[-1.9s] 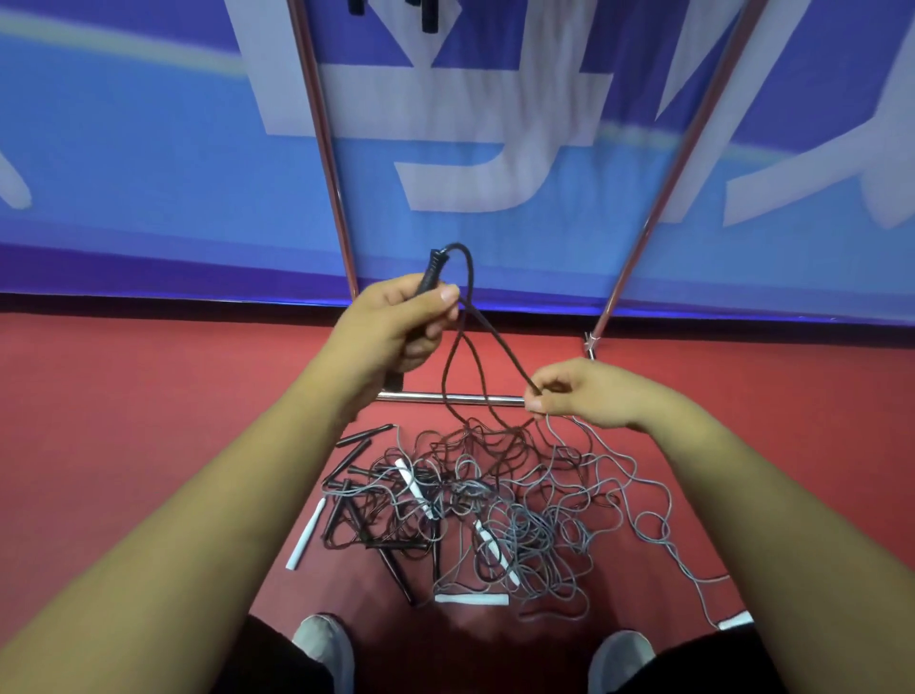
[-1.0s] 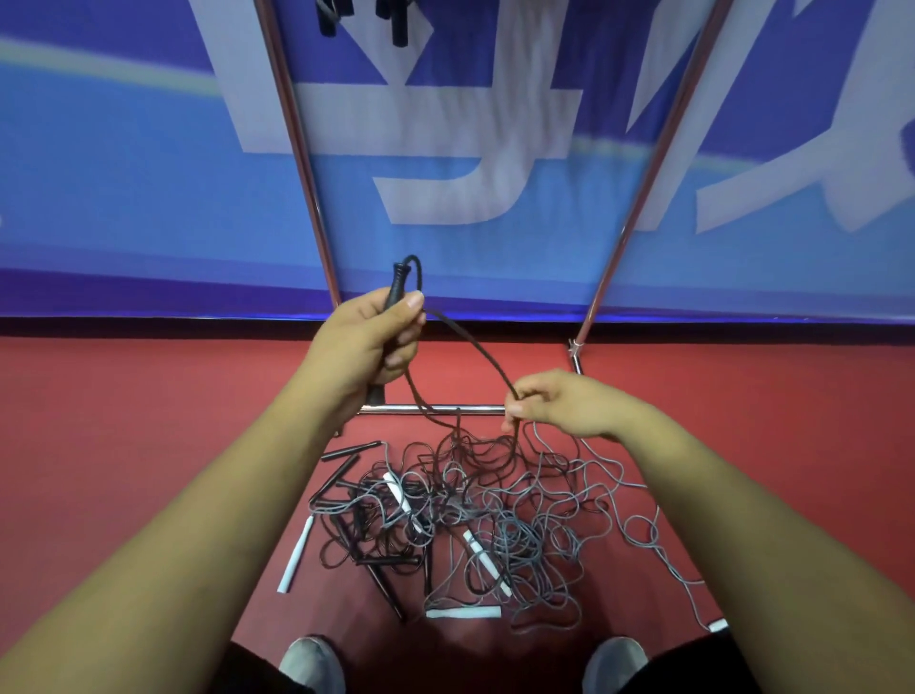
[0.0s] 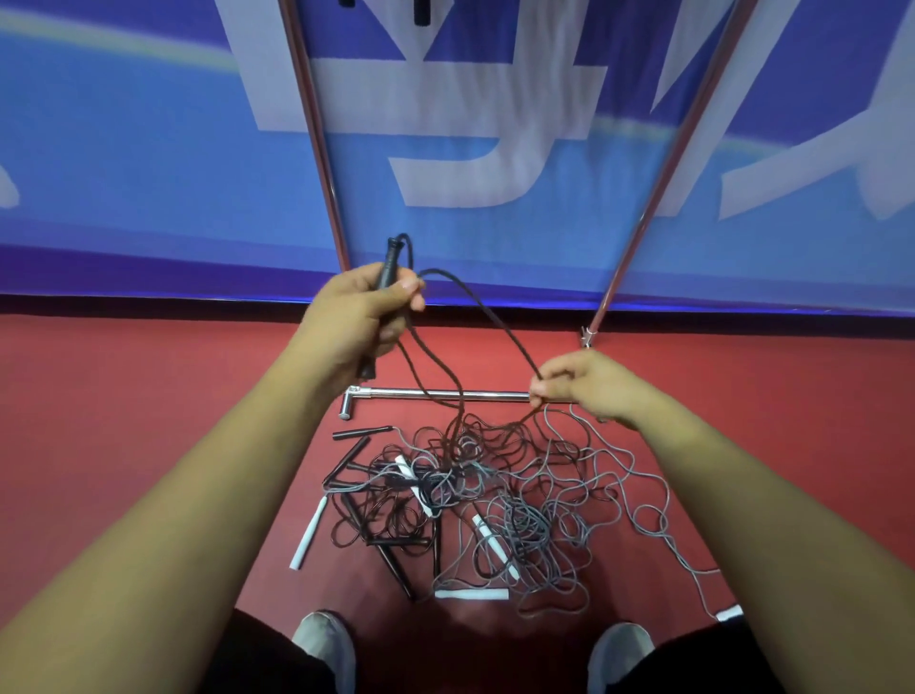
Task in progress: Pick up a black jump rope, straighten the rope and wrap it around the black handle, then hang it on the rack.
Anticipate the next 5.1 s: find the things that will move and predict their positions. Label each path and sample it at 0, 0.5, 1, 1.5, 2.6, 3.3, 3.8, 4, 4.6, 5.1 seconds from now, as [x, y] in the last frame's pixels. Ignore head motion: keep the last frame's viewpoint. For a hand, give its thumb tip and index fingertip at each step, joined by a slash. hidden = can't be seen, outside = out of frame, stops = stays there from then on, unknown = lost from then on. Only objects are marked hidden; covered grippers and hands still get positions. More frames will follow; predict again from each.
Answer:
black jump rope: [387, 279] [444, 320] [384, 278] [445, 312] [458, 344] [464, 354] [487, 369] [494, 372] [508, 372] [491, 331]
left hand: [411, 288]/[413, 292] [470, 333]/[481, 329] [406, 281]/[416, 293] [458, 328]/[472, 314] [482, 354]/[480, 363] [477, 360]/[491, 355] [507, 381]/[514, 379] [511, 381]/[518, 380] [512, 402]/[525, 407] [494, 364]/[501, 364]
right hand: [531, 388]/[532, 398] [485, 342]/[483, 354] [544, 373]/[544, 388] [495, 349]/[486, 358] [506, 348]/[499, 360] [538, 323]/[545, 323] [514, 321]/[500, 331] [533, 328]/[535, 339] [544, 310]/[542, 315] [549, 305]/[542, 317]

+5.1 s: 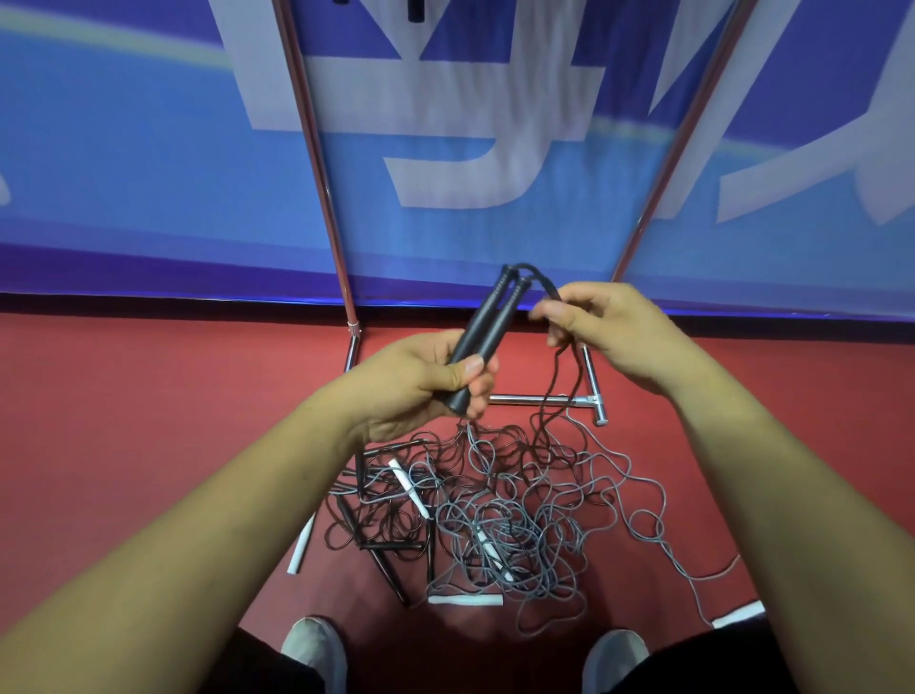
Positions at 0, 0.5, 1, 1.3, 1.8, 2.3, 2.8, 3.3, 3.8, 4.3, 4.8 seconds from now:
black jump rope: [483, 335] [393, 280] [378, 279] [379, 279] [369, 279] [313, 278] [428, 326] [451, 346] [488, 432] [462, 314] [381, 280]
left hand: [485, 369]/[493, 369] [420, 296]/[426, 294] [401, 275]/[427, 270] [400, 277]/[426, 270] [395, 273]/[407, 269] [343, 282]/[345, 289] [428, 358]/[425, 360] [457, 375]/[443, 384] [488, 460]/[446, 480] [460, 339]/[455, 356] [375, 296]/[387, 310]
right hand: [542, 309]/[535, 321] [498, 332]/[482, 348] [468, 348]/[458, 339] [457, 356]/[440, 340] [447, 374]/[449, 382] [436, 412]/[427, 421] [506, 339]/[508, 341] [547, 328]/[556, 329] [518, 355]/[528, 347] [514, 345]/[515, 359] [513, 358]/[509, 373]

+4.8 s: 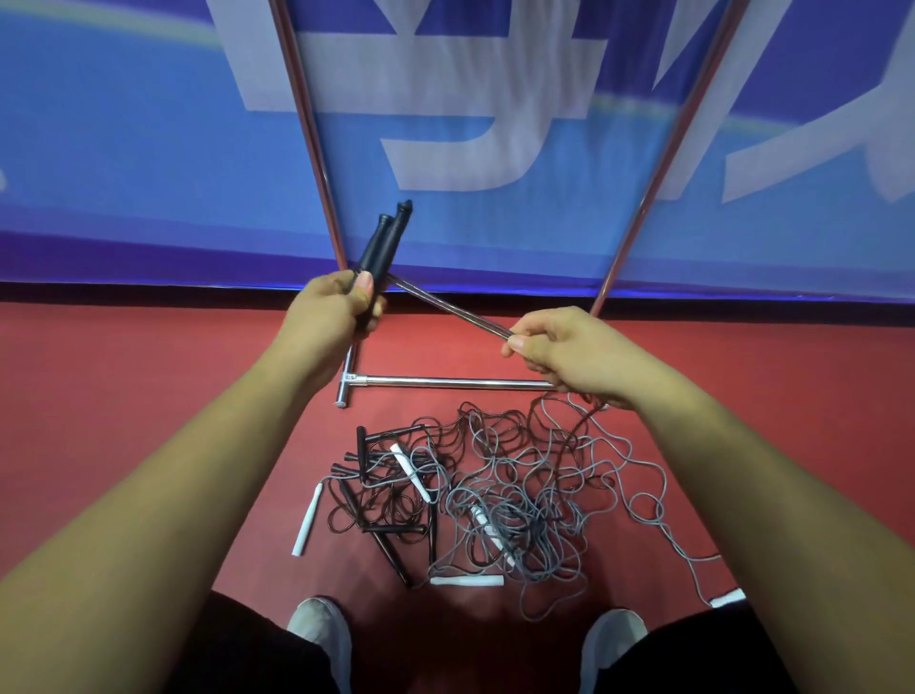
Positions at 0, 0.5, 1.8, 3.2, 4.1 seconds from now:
black jump rope: [376, 262] [396, 302] [437, 281] [389, 285] [476, 408]
left hand: [371, 279]/[383, 292] [384, 313]/[377, 297] [426, 284]/[453, 256] [392, 292]/[375, 271] [481, 433]/[490, 419]
right hand: [510, 340]/[507, 355] [476, 352]/[481, 362] [508, 307]/[513, 317] [499, 342]/[497, 353] [529, 292]/[532, 300]

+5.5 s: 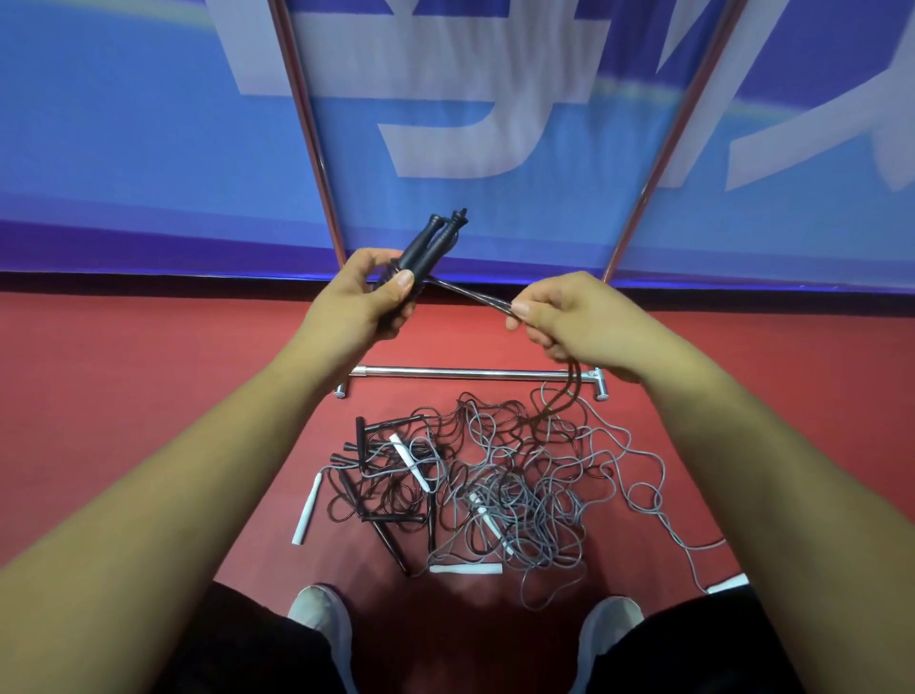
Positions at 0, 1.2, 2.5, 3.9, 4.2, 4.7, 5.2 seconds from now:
black jump rope: [415, 265] [402, 290] [428, 271] [470, 365] [457, 296] [393, 260] [396, 288]
left hand: [408, 275]/[409, 263] [412, 309]/[395, 282] [426, 281]/[437, 260] [491, 384]/[495, 355] [462, 319]/[460, 314] [387, 242]/[394, 243] [418, 301]/[397, 276]
right hand: [515, 303]/[513, 331] [490, 322]/[490, 330] [497, 315]/[513, 319] [502, 311]/[522, 296] [522, 304]/[517, 316] [519, 311]/[531, 318] [483, 323]/[491, 333]

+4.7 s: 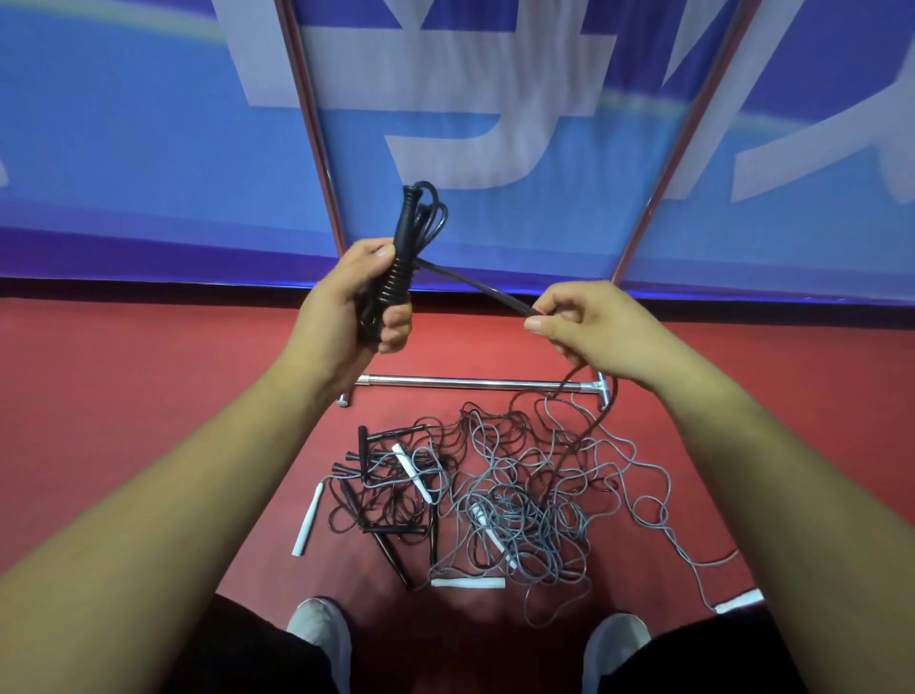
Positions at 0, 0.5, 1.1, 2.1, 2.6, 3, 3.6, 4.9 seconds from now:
black jump rope: [399, 272] [402, 300] [479, 380] [428, 319] [457, 386] [481, 383] [446, 337] [474, 378]
left hand: [393, 253]/[401, 255] [424, 313]/[403, 288] [509, 405]/[487, 377] [430, 281]/[458, 300] [484, 356]/[489, 359] [530, 407]/[509, 407] [454, 293]/[470, 302] [516, 394]/[498, 395]
right hand: [526, 324]/[538, 330] [489, 336]/[498, 346] [512, 294]/[517, 305] [530, 323]/[534, 325] [503, 351]/[507, 364] [505, 333]/[515, 330] [532, 323]/[534, 331] [495, 342]/[511, 337]

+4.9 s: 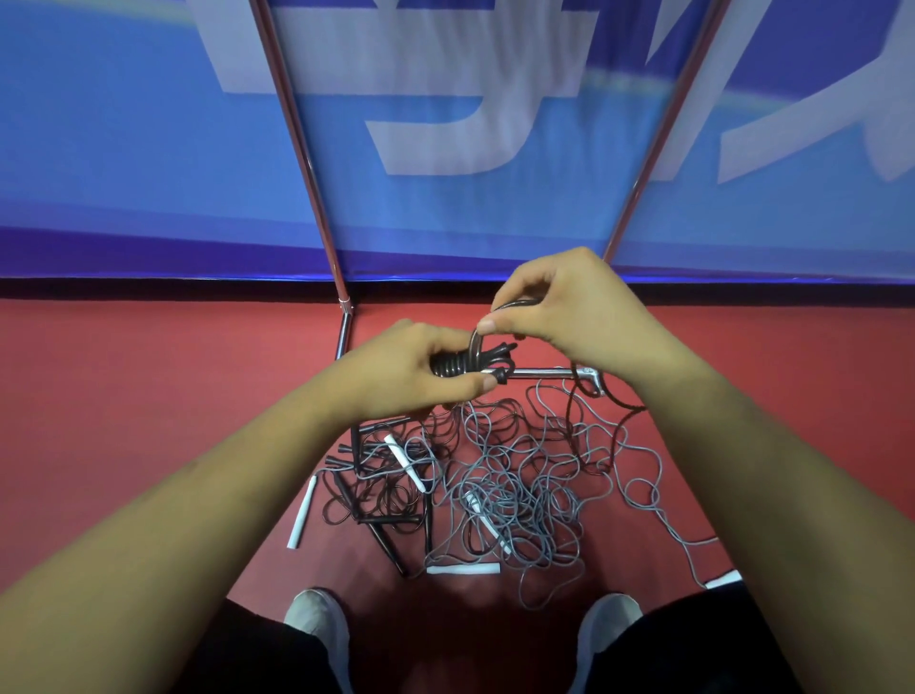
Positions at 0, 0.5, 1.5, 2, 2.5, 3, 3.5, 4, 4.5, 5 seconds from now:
black jump rope: [456, 365] [422, 331] [432, 331] [450, 356] [415, 323] [411, 335] [403, 313] [405, 350] [445, 366] [428, 342]
left hand: [499, 379]/[481, 381] [438, 284]/[452, 267] [456, 342]/[454, 323] [491, 372]/[489, 371] [423, 261]/[454, 254] [432, 286]/[439, 293] [414, 260]/[457, 263] [437, 321]/[423, 313] [467, 392]/[481, 356] [452, 309]/[459, 314]
right hand: [476, 328]/[492, 323] [504, 309]/[496, 325] [477, 341]/[480, 351] [483, 309]/[496, 318] [499, 302]/[495, 323] [491, 328]/[509, 350] [499, 324]/[500, 342] [478, 352]/[522, 363] [472, 348]/[483, 345] [482, 309]/[471, 315]

